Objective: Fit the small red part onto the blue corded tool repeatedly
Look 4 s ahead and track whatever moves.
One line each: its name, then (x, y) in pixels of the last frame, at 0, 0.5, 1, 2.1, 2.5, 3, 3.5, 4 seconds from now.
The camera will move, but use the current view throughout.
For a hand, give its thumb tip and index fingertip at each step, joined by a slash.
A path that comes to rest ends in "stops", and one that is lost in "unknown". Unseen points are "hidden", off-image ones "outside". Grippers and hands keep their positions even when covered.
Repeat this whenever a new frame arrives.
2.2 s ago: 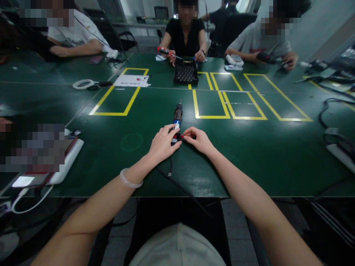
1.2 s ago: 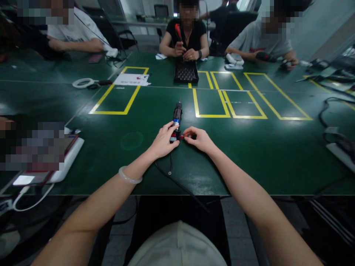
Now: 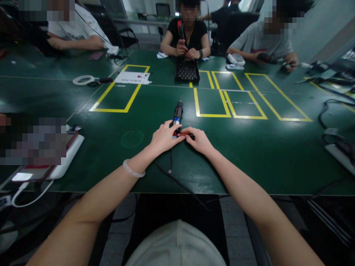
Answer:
black and blue corded electric screwdriver: (177, 120) (165, 111) (131, 102) (122, 104) stops
left hand: (184, 137)/(181, 126) (167, 128)/(165, 119) (136, 116)/(129, 107) (136, 108)/(137, 107) (182, 139)/(186, 127) (180, 133)/(179, 137) (181, 139)/(178, 134) (180, 140)/(178, 134)
right hand: (186, 137)/(181, 135) (188, 134)/(184, 133) (186, 136)/(183, 136) (186, 136)/(183, 137) (180, 142)/(179, 137) stops

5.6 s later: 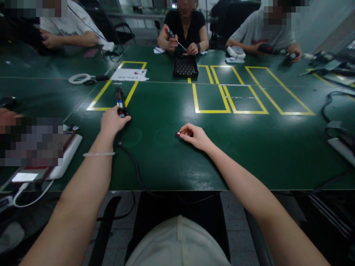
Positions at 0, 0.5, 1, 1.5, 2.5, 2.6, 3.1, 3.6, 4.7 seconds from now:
black and blue corded electric screwdriver: (120, 103) (167, 113) (179, 118) stops
left hand: (133, 118)/(123, 111) (171, 132)/(166, 116) (182, 140)/(178, 122) (181, 139)/(178, 122) (182, 135)/(177, 121) (181, 135)/(177, 121) (180, 134)/(175, 120) stops
right hand: (180, 136)/(181, 134) (181, 134)/(183, 132) (183, 134)/(184, 132) stops

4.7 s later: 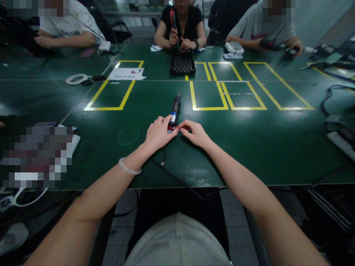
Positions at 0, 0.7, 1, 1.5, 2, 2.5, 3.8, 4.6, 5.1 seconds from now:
black and blue corded electric screwdriver: (174, 114) (175, 114) (175, 114) (175, 114) (153, 104) (113, 97) (106, 97) stops
left hand: (177, 130)/(171, 116) (176, 129)/(171, 116) (176, 129)/(171, 116) (176, 131)/(171, 117) (158, 120)/(150, 108) (121, 107)/(110, 103) (178, 128)/(181, 120) (176, 132)/(176, 131) (177, 134)/(175, 132)

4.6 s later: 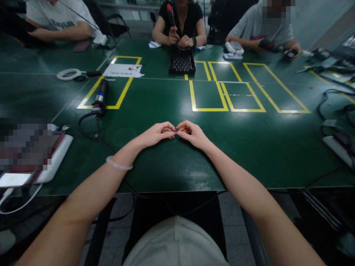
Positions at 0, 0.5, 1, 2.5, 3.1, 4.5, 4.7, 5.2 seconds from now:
black and blue corded electric screwdriver: (101, 96) (101, 96) (101, 96) (138, 100) (159, 107) (178, 116) stops
left hand: (176, 135)/(175, 133) (176, 137)/(175, 134) (176, 138)/(174, 133) (142, 119)/(135, 111) (159, 127)/(154, 117) (176, 138)/(172, 129) (176, 138)/(172, 129) (180, 132)/(174, 121)

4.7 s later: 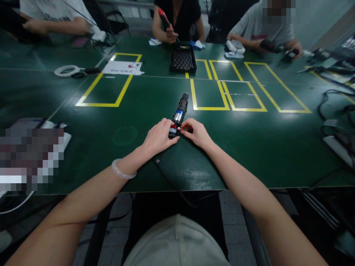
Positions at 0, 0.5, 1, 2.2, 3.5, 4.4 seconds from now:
black and blue corded electric screwdriver: (180, 114) (179, 113) (177, 112) (111, 92) stops
left hand: (177, 137)/(173, 128) (181, 131)/(175, 120) (173, 128)/(170, 117) (114, 105)/(108, 103) (177, 137)/(176, 130) (177, 134)/(177, 128)

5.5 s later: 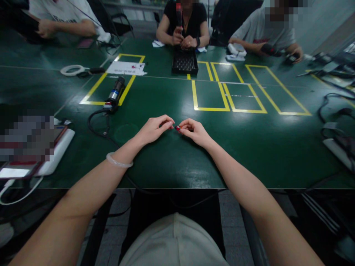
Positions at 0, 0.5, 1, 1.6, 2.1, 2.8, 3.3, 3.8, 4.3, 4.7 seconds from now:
black and blue corded electric screwdriver: (115, 93) (115, 92) (121, 94) (172, 112) (178, 115) (178, 115) (177, 114) (175, 114) (143, 97) (117, 92)
left hand: (172, 124)/(174, 125) (125, 107)/(107, 96) (127, 112)/(115, 103) (172, 133)/(167, 117) (176, 136)/(173, 120) (178, 135)/(173, 121) (177, 134)/(174, 120) (174, 131)/(171, 117) (147, 114)/(140, 103) (124, 107)/(113, 98)
right hand: (179, 132)/(180, 128) (179, 132)/(180, 129) (179, 133)/(179, 129) (181, 131)/(183, 128) (179, 134)/(180, 131) (180, 133)/(177, 134) (180, 134)/(175, 134) (183, 132)/(178, 128) stops

